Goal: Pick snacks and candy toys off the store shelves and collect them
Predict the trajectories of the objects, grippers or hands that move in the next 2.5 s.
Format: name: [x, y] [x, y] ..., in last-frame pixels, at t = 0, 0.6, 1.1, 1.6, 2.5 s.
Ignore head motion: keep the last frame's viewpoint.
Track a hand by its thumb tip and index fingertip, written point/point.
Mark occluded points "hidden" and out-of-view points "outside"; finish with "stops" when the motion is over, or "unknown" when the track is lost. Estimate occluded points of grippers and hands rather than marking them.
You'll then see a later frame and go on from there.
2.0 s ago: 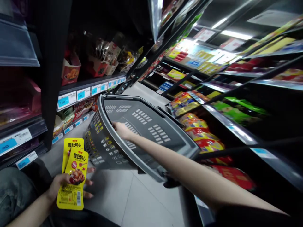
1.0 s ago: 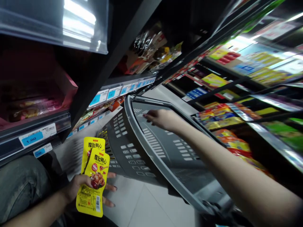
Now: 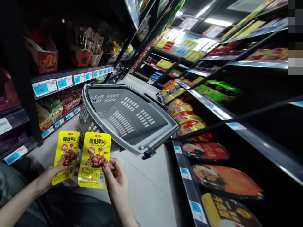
yellow duck heart snack packet: [95, 160] [132, 178] [137, 180] [139, 179] [140, 183]
right hand: [103, 162]/[102, 163] [118, 173]/[112, 179] [123, 177]/[115, 182] [123, 175]/[117, 180] [124, 179]/[117, 185]

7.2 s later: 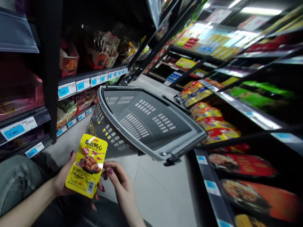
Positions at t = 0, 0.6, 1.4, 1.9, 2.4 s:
yellow duck heart snack packet: [88, 165] [92, 172] [92, 171] [92, 161] [101, 166]
left hand: [74, 151]/[102, 173] [77, 154]/[106, 181] [78, 154]/[106, 181] [94, 173]/[85, 157] [99, 176]/[98, 174]
right hand: [108, 166]/[103, 166] [107, 166]/[106, 171] [108, 167]/[107, 172] [96, 172]/[91, 165] [113, 163]/[105, 164]

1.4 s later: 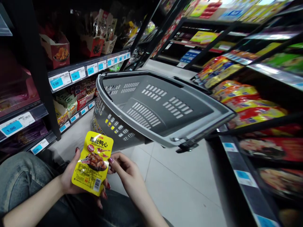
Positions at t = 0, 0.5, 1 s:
yellow duck heart snack packet: [93, 163] [94, 153] [103, 157]
left hand: [78, 147]/[108, 172] [97, 164]/[87, 150] [100, 167]/[101, 166]
right hand: [108, 156]/[109, 162] [97, 163]/[92, 157] [114, 153]/[107, 155]

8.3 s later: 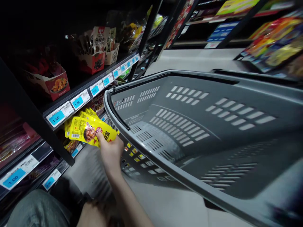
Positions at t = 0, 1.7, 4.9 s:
bunch of yellow snack packets: [89, 128] outside outside
right hand: [98, 131]/[99, 129] [112, 210]/[107, 192] [156, 189]/[141, 202]

